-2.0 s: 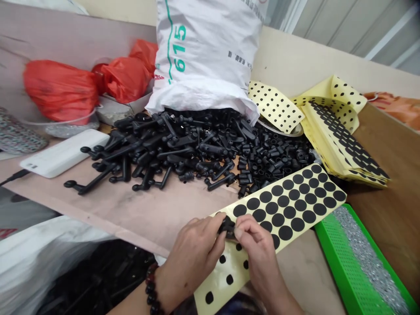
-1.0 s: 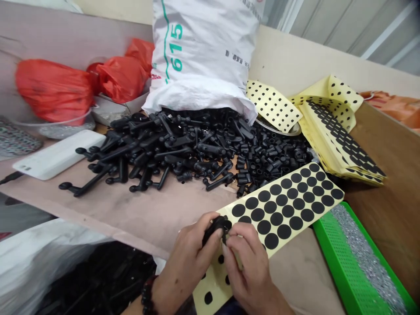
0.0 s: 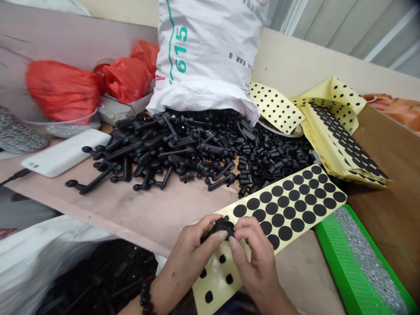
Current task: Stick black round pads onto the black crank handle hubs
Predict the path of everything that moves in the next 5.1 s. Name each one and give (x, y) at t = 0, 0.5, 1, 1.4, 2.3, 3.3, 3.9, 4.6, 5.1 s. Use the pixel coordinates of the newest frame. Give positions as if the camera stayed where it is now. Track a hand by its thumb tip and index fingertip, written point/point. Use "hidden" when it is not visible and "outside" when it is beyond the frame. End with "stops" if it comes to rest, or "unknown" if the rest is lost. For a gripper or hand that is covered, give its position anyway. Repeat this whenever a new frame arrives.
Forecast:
black crank handle: (217, 230) (217, 231) (216, 231) (214, 232) (228, 225) (229, 230) (224, 230) (223, 237) (222, 230)
left hand: (224, 232)/(226, 224) (223, 232)/(227, 225) (222, 232)/(227, 223) (222, 232)/(227, 227) (230, 227)/(228, 218) (237, 236)/(241, 217) (232, 232)/(234, 216) (232, 240)/(237, 224) (228, 231)/(230, 224)
right hand: (237, 239)/(235, 246) (235, 237)/(235, 245) (235, 231)/(241, 242) (233, 232)/(235, 242) (253, 225)/(246, 214) (250, 234)/(253, 241) (243, 240)/(244, 254) (246, 233)/(250, 249) (241, 232)/(247, 250)

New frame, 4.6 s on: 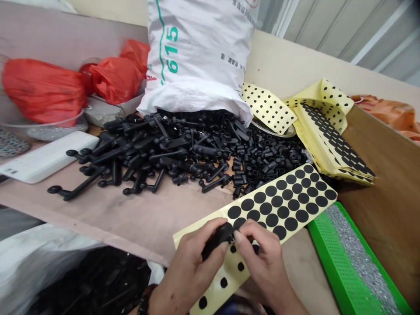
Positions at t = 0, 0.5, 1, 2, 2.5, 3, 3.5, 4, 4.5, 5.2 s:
black crank handle: (216, 240) (215, 233) (218, 234) (217, 258) (217, 253) (198, 266) (212, 249) (213, 232) (189, 224) (188, 262)
left hand: (224, 243)/(229, 226) (221, 234)/(223, 227) (224, 230)/(222, 229) (216, 237)/(219, 224) (210, 228)/(216, 223) (215, 240)/(217, 230) (204, 244)/(209, 207) (206, 235)/(204, 207) (207, 226)/(209, 214) (214, 247)/(213, 236)
right hand: (239, 235)/(242, 252) (234, 235)/(239, 252) (231, 228)/(244, 250) (228, 244)/(218, 232) (218, 249)/(212, 227) (223, 242)/(219, 231) (235, 224)/(232, 217) (238, 223)/(236, 216) (231, 230)/(227, 234) (227, 241)/(218, 237)

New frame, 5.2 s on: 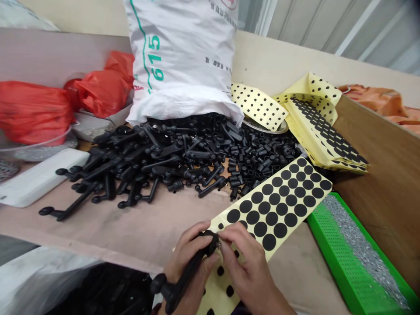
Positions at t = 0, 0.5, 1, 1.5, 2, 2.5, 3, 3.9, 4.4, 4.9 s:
black crank handle: (187, 271) (183, 271) (184, 271) (182, 264) (191, 271) (189, 254) (204, 282) (195, 247) (197, 245) (195, 236)
left hand: (213, 252)/(211, 241) (207, 249)/(207, 240) (209, 249)/(208, 242) (207, 251)/(207, 240) (216, 259)/(219, 249) (209, 251)/(209, 239) (205, 265)/(218, 252) (216, 255)/(212, 240) (217, 253)/(213, 239) (212, 239)/(207, 232)
right hand: (226, 245)/(216, 242) (225, 251)/(211, 240) (221, 247)/(212, 244) (229, 240)/(223, 243) (223, 247)/(228, 254) (226, 241)/(220, 248) (222, 243)/(215, 256) (225, 253)/(230, 263) (220, 251)/(231, 258) (223, 241)/(226, 252)

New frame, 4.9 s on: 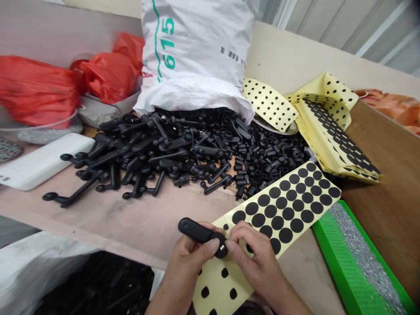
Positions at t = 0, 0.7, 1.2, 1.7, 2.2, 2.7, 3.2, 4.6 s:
black crank handle: (201, 234) (196, 235) (195, 248) (200, 267) (211, 263) (218, 246) (215, 251) (229, 273)
left hand: (219, 240)/(213, 231) (216, 240)/(209, 227) (208, 259)/(206, 228) (191, 247)/(209, 238) (221, 267)/(226, 249) (232, 252)/(233, 244) (225, 253)/(228, 242) (221, 245)/(230, 235)
right hand: (230, 242)/(233, 254) (223, 240)/(229, 251) (227, 237)/(229, 243) (230, 241)/(233, 253) (233, 252)/(236, 265) (240, 248)/(244, 262) (259, 255)/(246, 251) (236, 257)/(230, 245)

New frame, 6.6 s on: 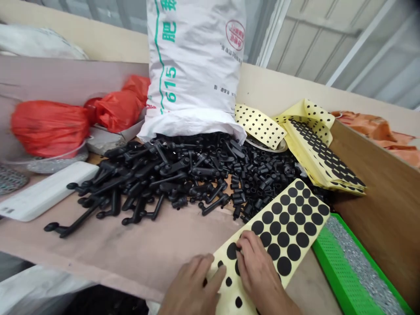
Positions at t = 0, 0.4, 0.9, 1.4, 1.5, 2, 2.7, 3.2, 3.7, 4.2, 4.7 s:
black crank handle: (215, 205) (215, 205) (215, 205) (215, 205) (226, 192) (230, 233) (230, 248) (234, 255) (228, 259) (230, 261) (232, 263)
black round pad: (232, 251) (232, 251) (235, 248) (235, 250) (235, 255) (248, 237) (242, 253) (246, 256) (245, 258) stops
yellow sheet of black round pads: (264, 249) (269, 242) (271, 241) (264, 266) stops
right hand: (244, 249)/(236, 248) (247, 245)/(239, 245) (246, 247)/(243, 254) (245, 258)/(245, 261) (246, 257)/(247, 259) (257, 238)/(261, 243) (250, 252)/(254, 254) (252, 252)/(257, 254) (255, 252)/(260, 253) (252, 256)/(255, 258) (253, 257)/(253, 258)

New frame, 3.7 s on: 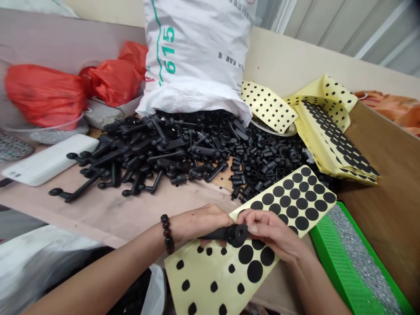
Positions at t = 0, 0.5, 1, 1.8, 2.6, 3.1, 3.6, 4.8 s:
black crank handle: (220, 234) (225, 236) (228, 238) (229, 232) (223, 244) (216, 265) (207, 269) (212, 224)
black round pad: (238, 234) (238, 236) (237, 237) (234, 236) (230, 245) (229, 269) hidden (228, 215)
left hand: (233, 224)/(235, 245) (237, 228)/(232, 246) (237, 234)/(240, 245) (230, 240)/(233, 243) (219, 257)/(228, 232) (211, 288)/(212, 294) (220, 265)/(216, 286) (221, 235)/(228, 236)
right hand: (249, 230)/(253, 231) (245, 234)/(249, 236) (247, 235)/(246, 236) (245, 225)/(238, 232) (225, 259)/(227, 235) (222, 287)/(234, 259) (222, 254)/(233, 253) (228, 225)/(237, 205)

